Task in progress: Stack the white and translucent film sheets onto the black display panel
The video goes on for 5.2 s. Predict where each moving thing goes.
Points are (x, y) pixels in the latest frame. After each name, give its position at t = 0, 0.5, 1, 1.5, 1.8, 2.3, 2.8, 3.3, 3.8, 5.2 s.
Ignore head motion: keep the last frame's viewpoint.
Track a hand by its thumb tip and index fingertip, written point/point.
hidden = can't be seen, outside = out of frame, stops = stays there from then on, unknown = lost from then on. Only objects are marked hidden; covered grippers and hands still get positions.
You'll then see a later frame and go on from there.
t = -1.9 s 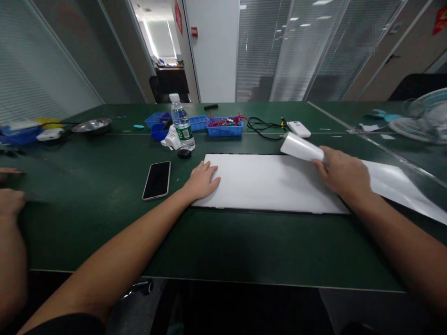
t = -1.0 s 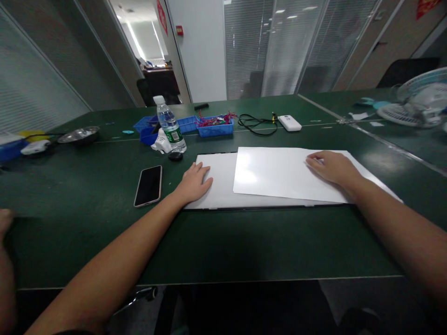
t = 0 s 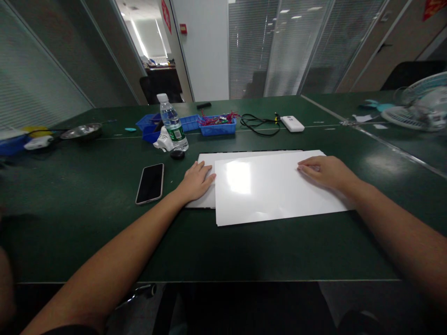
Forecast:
glossy white sheet: (278, 186) (265, 185) (260, 185) stops
left hand: (214, 175)/(211, 168) (216, 179)/(207, 164) (207, 178)/(206, 163) (206, 178)/(204, 163) (213, 178)/(208, 166) (213, 177)/(208, 166) (216, 176)/(208, 164) (216, 174)/(208, 164) (212, 169)/(207, 162) (207, 166)/(206, 156)
right hand: (300, 167)/(298, 168) (291, 173)/(286, 172) (308, 163)/(312, 160) (301, 166)/(303, 160) (299, 166)/(303, 157) (300, 165)/(300, 160) (300, 164)/(301, 158) (301, 163)/(302, 158) (301, 164)/(300, 159) (292, 173)/(287, 162)

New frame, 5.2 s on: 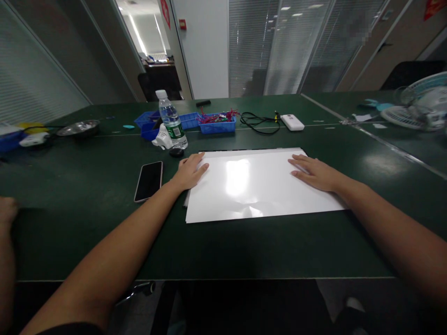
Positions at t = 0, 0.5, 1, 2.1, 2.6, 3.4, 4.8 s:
left hand: (207, 164)/(206, 154) (206, 166)/(204, 155) (207, 170)/(204, 159) (206, 170)/(206, 161) (206, 171)/(207, 163) (206, 171)/(206, 163) (210, 173)/(204, 160)

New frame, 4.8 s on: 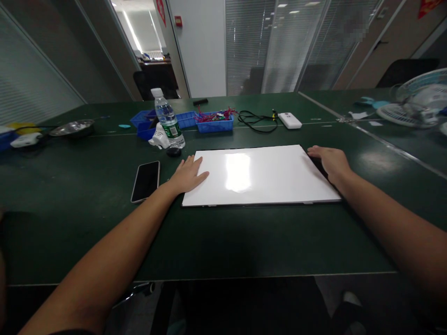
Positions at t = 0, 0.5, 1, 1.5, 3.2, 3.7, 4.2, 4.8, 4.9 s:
glossy white sheet: (254, 175) (260, 169) (254, 173) (255, 173) (277, 177) (346, 193) (383, 177) (376, 169) (377, 166)
black display panel: (254, 178) (260, 172) (254, 176) (255, 175) (274, 181) (344, 201) (362, 206) (349, 201) (349, 199)
thin translucent film: hidden hidden hidden hidden hidden hidden (349, 185) (345, 181) (345, 175)
left hand: (208, 172)/(201, 159) (206, 172)/(200, 158) (207, 173)/(200, 159) (206, 172)/(199, 159) (231, 188)/(227, 192) (288, 190)/(281, 192) (331, 182)/(347, 181) (332, 182)/(326, 186) (331, 180)/(327, 185)

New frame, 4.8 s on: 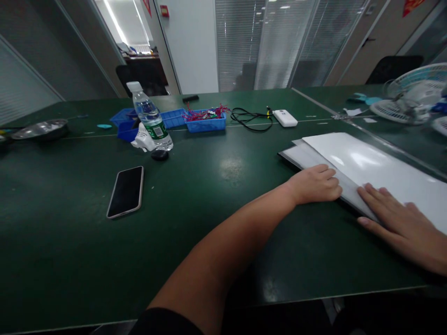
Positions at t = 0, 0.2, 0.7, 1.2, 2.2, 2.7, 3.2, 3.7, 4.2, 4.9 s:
glossy white sheet: (381, 170) (383, 168) (403, 167) (380, 159) (361, 146) (385, 168) (379, 166) (379, 166) (370, 161) (298, 159)
black display panel: (353, 207) (353, 204) (370, 211) (326, 211) (260, 194) (269, 194) (258, 187) (248, 184) (249, 191) (249, 191)
thin translucent film: (346, 182) (346, 177) (352, 168) (327, 158) (351, 168) hidden hidden hidden hidden (373, 167)
frosted translucent sheet: (335, 184) (343, 187) (352, 181) (320, 160) (348, 174) hidden hidden hidden hidden hidden
left hand: (335, 186)/(327, 189) (333, 184)/(328, 187) (332, 188)/(333, 186) (269, 208)/(280, 203) (232, 231)/(241, 216) (231, 239)/(237, 203) (217, 206)/(219, 180) (202, 186)/(200, 173) stops
right hand: (361, 221)/(358, 189) (364, 223)/(354, 191) (360, 195)/(350, 176) (334, 181)/(326, 168) (338, 153)/(349, 155) (322, 152)/(340, 150) (321, 154)/(338, 157) (317, 155)/(334, 156) (326, 151)/(343, 148) (296, 169)/(291, 156)

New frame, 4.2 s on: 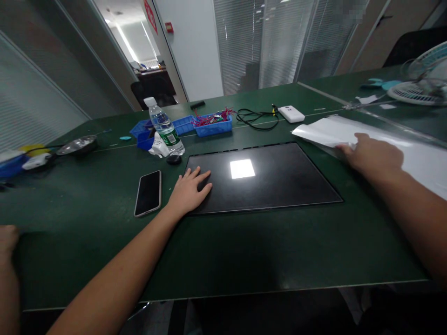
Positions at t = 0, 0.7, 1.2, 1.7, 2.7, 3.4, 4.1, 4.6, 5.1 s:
glossy white sheet: (384, 149) (304, 153) (289, 167) (282, 169) (272, 171) (255, 175) (250, 173) stops
left hand: (210, 184)/(209, 172) (210, 184)/(209, 172) (210, 184)/(209, 172) (210, 181)/(206, 171) (206, 183)/(203, 171) (202, 180)/(200, 177) (203, 183)/(199, 172) (212, 185)/(198, 172) (227, 209)/(221, 178)
right hand: (336, 143)/(355, 139) (303, 163)/(298, 151) (301, 163)/(293, 160) (306, 162)/(301, 163) (307, 160)/(301, 163) (304, 164)/(297, 163) (297, 171)/(288, 158) (320, 151)/(333, 142) (327, 152)/(337, 151)

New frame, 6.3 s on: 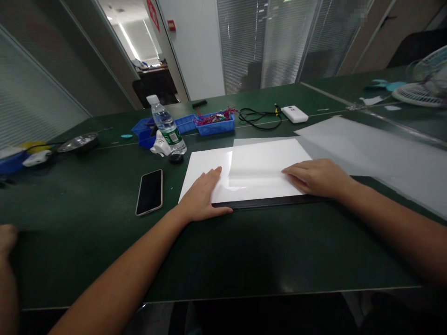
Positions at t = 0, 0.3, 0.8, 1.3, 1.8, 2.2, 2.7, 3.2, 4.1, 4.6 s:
thin translucent film: (297, 166) (295, 169) (289, 169) (261, 168) (260, 168) (258, 168) (256, 173) stops
left hand: (231, 212)/(225, 170) (227, 198)/(229, 176) (220, 191)/(226, 191) (192, 182)/(198, 186) (175, 172)/(189, 174) (202, 180)/(201, 172) (201, 180)/(201, 175) (200, 181)/(201, 175) (203, 180)/(199, 172) (203, 180)/(198, 173)
right hand: (291, 177)/(283, 175) (279, 190)/(269, 187) (280, 191)/(270, 188) (290, 185)/(283, 183) (283, 190)/(273, 179) (282, 192)/(272, 164) (285, 197)/(274, 174) (286, 201)/(273, 180) (288, 193)/(277, 181) (287, 197)/(272, 177)

